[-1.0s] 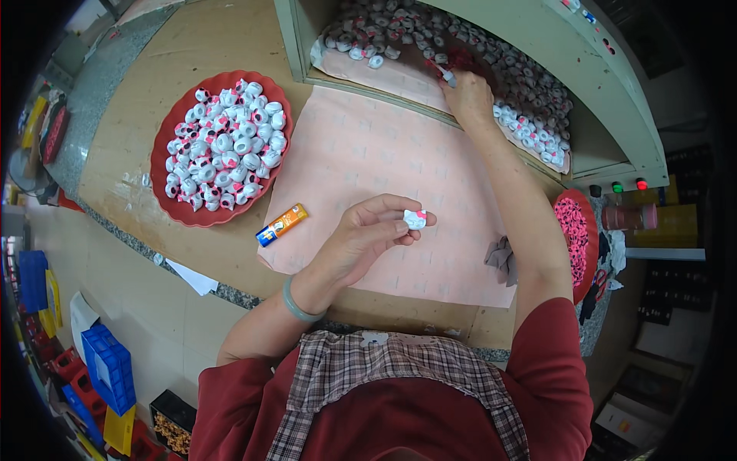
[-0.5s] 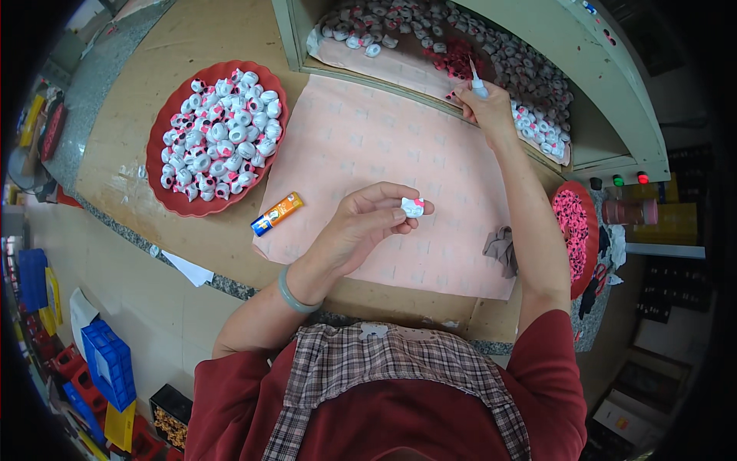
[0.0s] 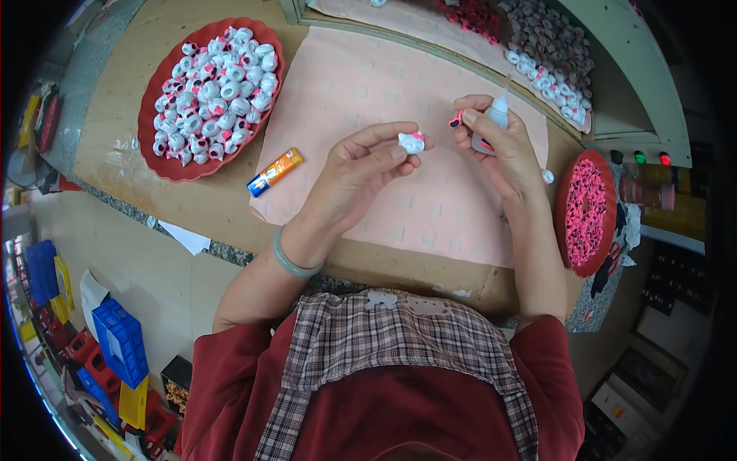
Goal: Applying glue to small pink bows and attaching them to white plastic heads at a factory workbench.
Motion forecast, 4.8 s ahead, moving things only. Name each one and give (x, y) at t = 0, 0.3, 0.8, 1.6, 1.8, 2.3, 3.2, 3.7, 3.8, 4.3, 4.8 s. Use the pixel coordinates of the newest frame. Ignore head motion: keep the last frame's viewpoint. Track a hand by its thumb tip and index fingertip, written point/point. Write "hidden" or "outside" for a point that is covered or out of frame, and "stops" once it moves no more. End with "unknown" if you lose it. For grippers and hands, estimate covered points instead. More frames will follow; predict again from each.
white plastic cat head: (411, 142) (416, 149) (424, 160) (424, 166) (425, 171) (421, 162) (442, 155) (455, 169) (441, 168) (437, 177) (439, 176)
small pink and black plastic piece: (456, 119) (445, 167) (431, 173) (431, 174) hidden hidden hidden hidden hidden (436, 183) (441, 182)
glue bottle with needle tip: (494, 120) (487, 170) (482, 176) (473, 194) (474, 183) (465, 179) (476, 167) (489, 186) (477, 183) (473, 198) (475, 181)
left hand: (400, 147)/(415, 125) (410, 157)/(420, 134) (421, 171)/(430, 146) (427, 175)/(434, 152) (426, 182)/(436, 162) (423, 173)/(431, 155) (439, 168)/(447, 158) (448, 177)/(455, 170) (440, 174)/(448, 166) (423, 177)/(443, 163) (440, 200)/(448, 162)
right hand: (467, 109)/(461, 107) (460, 161)/(454, 155) (448, 170)/(448, 161) (443, 174)/(453, 168) (436, 179)/(450, 167) (432, 170)/(447, 162) (444, 161)/(450, 155) (454, 173)/(459, 168) (443, 171)/(449, 167) (439, 188)/(446, 171) (456, 175)/(448, 172)

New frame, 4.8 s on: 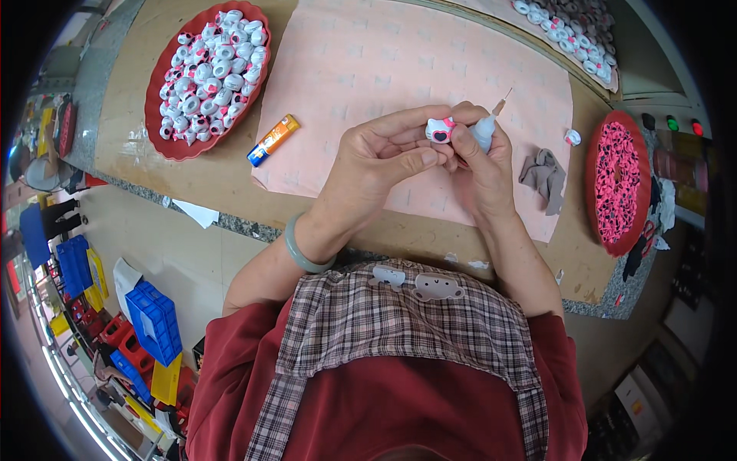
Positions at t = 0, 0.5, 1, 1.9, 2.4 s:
glue bottle with needle tip: (481, 134) (488, 141) (471, 135) (447, 143) (439, 155)
left hand: (439, 155)/(448, 112) (417, 136)/(423, 113) (195, 96)/(188, 74) (232, 45)/(217, 18) outside
right hand: (458, 127)/(450, 124) (454, 133)/(450, 127) (438, 131)/(436, 130) (420, 142)/(422, 139) (410, 151)/(414, 145)

